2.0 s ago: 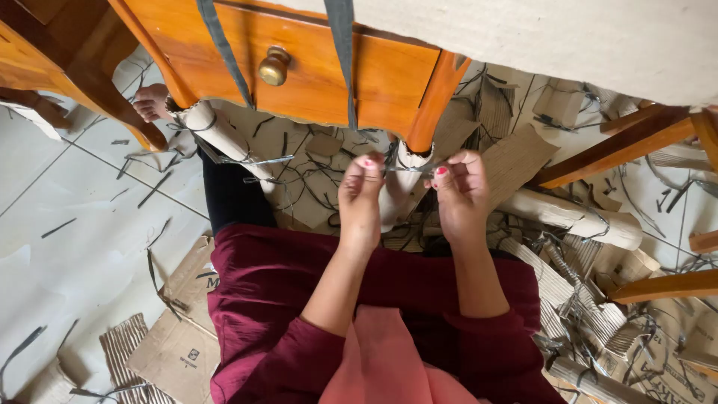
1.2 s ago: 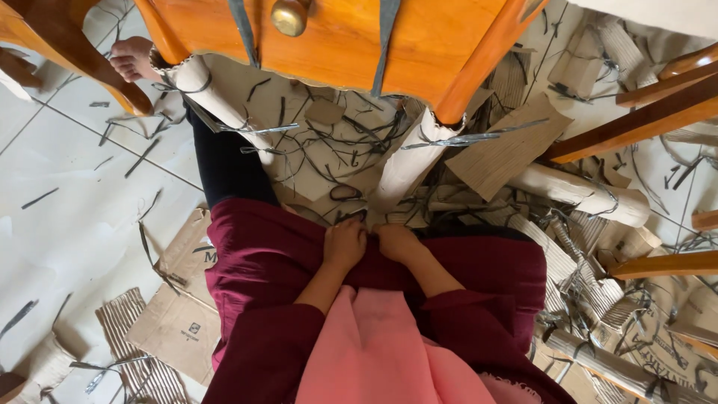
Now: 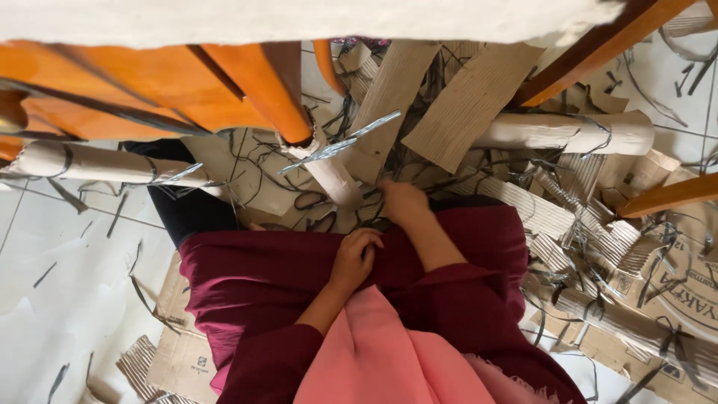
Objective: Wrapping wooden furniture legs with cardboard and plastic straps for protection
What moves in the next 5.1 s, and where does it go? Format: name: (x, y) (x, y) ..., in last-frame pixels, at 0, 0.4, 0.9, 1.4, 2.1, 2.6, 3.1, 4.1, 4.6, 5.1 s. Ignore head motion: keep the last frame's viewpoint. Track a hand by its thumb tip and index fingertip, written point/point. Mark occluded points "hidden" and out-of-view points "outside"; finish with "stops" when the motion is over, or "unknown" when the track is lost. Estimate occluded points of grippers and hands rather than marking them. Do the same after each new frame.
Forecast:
short gray plastic strap: (379, 193) (378, 189) (358, 209) (405, 131) (326, 169) (323, 185) (316, 168) (305, 161) (323, 193) (346, 187)
left hand: (371, 244)/(382, 245) (364, 243)/(376, 238) (363, 221)/(361, 207) (327, 224)/(335, 219) (301, 164)/(307, 160) (318, 197)/(329, 208) (308, 168)/(320, 174) (302, 176)/(317, 183) (308, 212)/(320, 226) (346, 191)/(355, 199)
right hand: (388, 203)/(385, 188) (386, 193)/(387, 197) (359, 198)/(360, 203) (423, 125)/(430, 130) (357, 149)/(363, 151) (354, 191)/(351, 176) (343, 173)/(345, 155) (337, 175)/(326, 162) (344, 171)/(335, 163) (350, 172)/(339, 165)

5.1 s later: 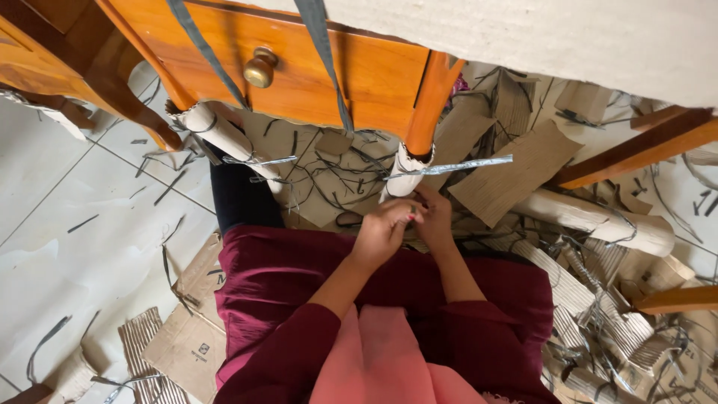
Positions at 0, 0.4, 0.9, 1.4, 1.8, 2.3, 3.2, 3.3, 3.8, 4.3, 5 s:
short gray plastic strap: (411, 209) (416, 208) (418, 214) (427, 211) (422, 211) (407, 207) (400, 202) (400, 200) (403, 206) (398, 212) (397, 212)
left hand: (417, 210)/(423, 219) (417, 211)/(430, 197) (419, 202)/(427, 205) (414, 206)/(427, 206) (397, 205)/(409, 200) (407, 199)/(413, 203) (396, 216)/(412, 215) (395, 213)/(412, 216) (393, 216)/(408, 218) (369, 205)/(379, 210) (388, 203)/(383, 203)
right hand: (412, 199)/(405, 189) (428, 201)/(427, 199) (427, 216)/(421, 212) (443, 201)/(440, 200) (450, 212)/(446, 214) (404, 213)/(408, 213) (403, 202)/(418, 216) (409, 199)/(414, 210) (417, 200)/(407, 205) (418, 215)/(412, 220) (412, 215)/(405, 224)

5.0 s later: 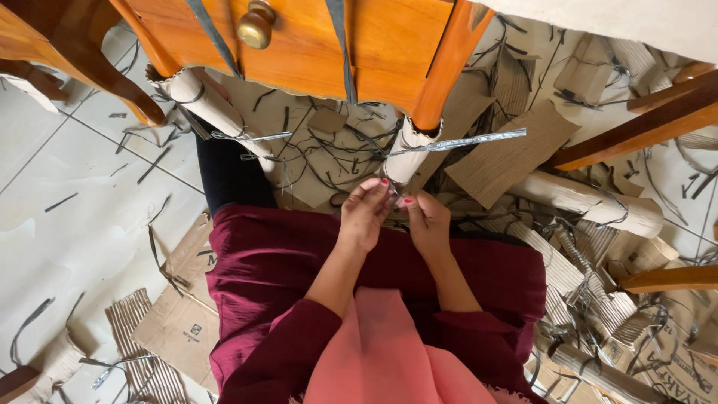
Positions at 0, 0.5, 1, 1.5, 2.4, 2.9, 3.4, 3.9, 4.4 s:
short gray plastic strap: (394, 193) (400, 195) (406, 209) (408, 207) (390, 186) (401, 189) (397, 179) stops
left hand: (383, 184)/(379, 183) (381, 186)/(374, 190) (398, 194)/(401, 192) (405, 189)/(407, 192) (359, 166)/(369, 185) (369, 185)/(370, 185) (396, 183)/(408, 201) (378, 182)/(385, 192) (373, 176)/(383, 192)
right hand: (409, 196)/(402, 206) (422, 195)/(420, 202) (420, 205)/(420, 213) (412, 217)/(416, 221) (414, 180)/(425, 183) (415, 165)/(418, 165) (417, 174)/(419, 169) (411, 178)/(405, 179) (421, 171)/(414, 176)

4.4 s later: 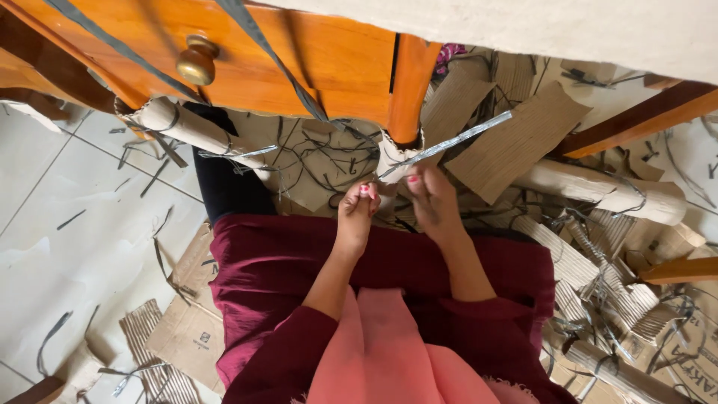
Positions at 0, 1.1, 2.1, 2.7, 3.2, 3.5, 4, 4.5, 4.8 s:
left hand: (364, 182)/(376, 199) (370, 181)/(373, 177) (394, 186)/(387, 185) (396, 187)/(387, 181) (387, 186)/(388, 186) (389, 188)/(390, 191) (388, 195)/(385, 190) (386, 194)/(383, 186) (391, 195)/(391, 190)
right hand: (412, 176)/(406, 181) (416, 168)/(407, 183) (397, 208)/(393, 220) (395, 196)/(401, 187) (393, 192)/(396, 186) (393, 194)/(395, 186) (395, 191)/(398, 181) (399, 189)/(405, 175) (399, 189)/(405, 174)

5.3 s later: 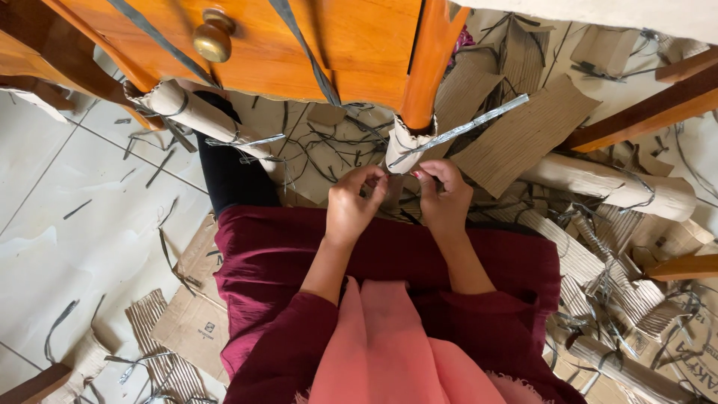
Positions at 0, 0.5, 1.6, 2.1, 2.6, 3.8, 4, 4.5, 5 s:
black-handled metal scissors: (344, 198) (344, 198) (344, 198) (344, 198) (344, 198) (344, 198) (344, 198) (334, 207) (320, 200)
dark gray plastic strap: hidden hidden (413, 220) (384, 218) (297, 207) (360, 217) (342, 184) (328, 178) (315, 180)
left hand: (386, 178)/(384, 173) (379, 174)/(377, 168) (406, 231)/(403, 216) (366, 208)/(374, 214) (294, 199)/(308, 202) (366, 217)/(355, 219) (371, 227)/(362, 215) (363, 228)/(340, 207) (350, 212)/(319, 196)
right hand: (418, 170)/(421, 164) (438, 157)/(437, 177) (398, 207)/(399, 202) (393, 221)/(395, 234) (398, 215)/(398, 220) (379, 201)/(406, 178) (381, 191)/(389, 181) (387, 184)/(384, 176) (391, 184)/(390, 169)

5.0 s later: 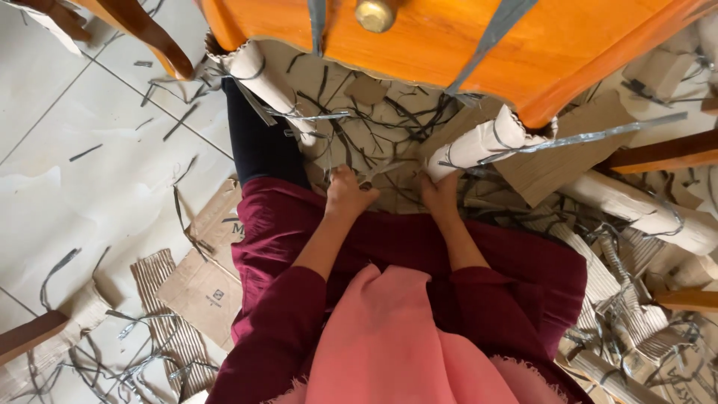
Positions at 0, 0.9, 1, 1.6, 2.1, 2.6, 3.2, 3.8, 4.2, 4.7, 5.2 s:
black-handled metal scissors: (359, 177) (385, 198) (375, 193) (374, 192) (379, 184) (438, 223) (409, 237) (419, 249) (416, 248) stops
dark gray plastic strap: (346, 155) (384, 163) (347, 175) (355, 197) (350, 165) (375, 200) (373, 195) (373, 203) (377, 210) (374, 207) (370, 202)
left hand: (377, 193)/(347, 172) (391, 209)/(372, 206) (395, 201)/(372, 199) (374, 197)/(362, 202) (377, 191)/(364, 194) (391, 215)/(386, 190) (382, 196)/(379, 184) (412, 212)/(401, 209) (414, 212)/(401, 212) (406, 206)/(395, 208) (397, 206)/(390, 208)
right hand: (426, 171)/(428, 155) (397, 193)/(399, 182) (390, 205)/(389, 190) (393, 224)/(392, 198) (402, 214)/(410, 192) (427, 232)/(436, 234) (426, 245)/(390, 273) (414, 261)/(400, 283) (415, 261)/(403, 282) (415, 265)/(409, 283) (413, 266)/(408, 287)

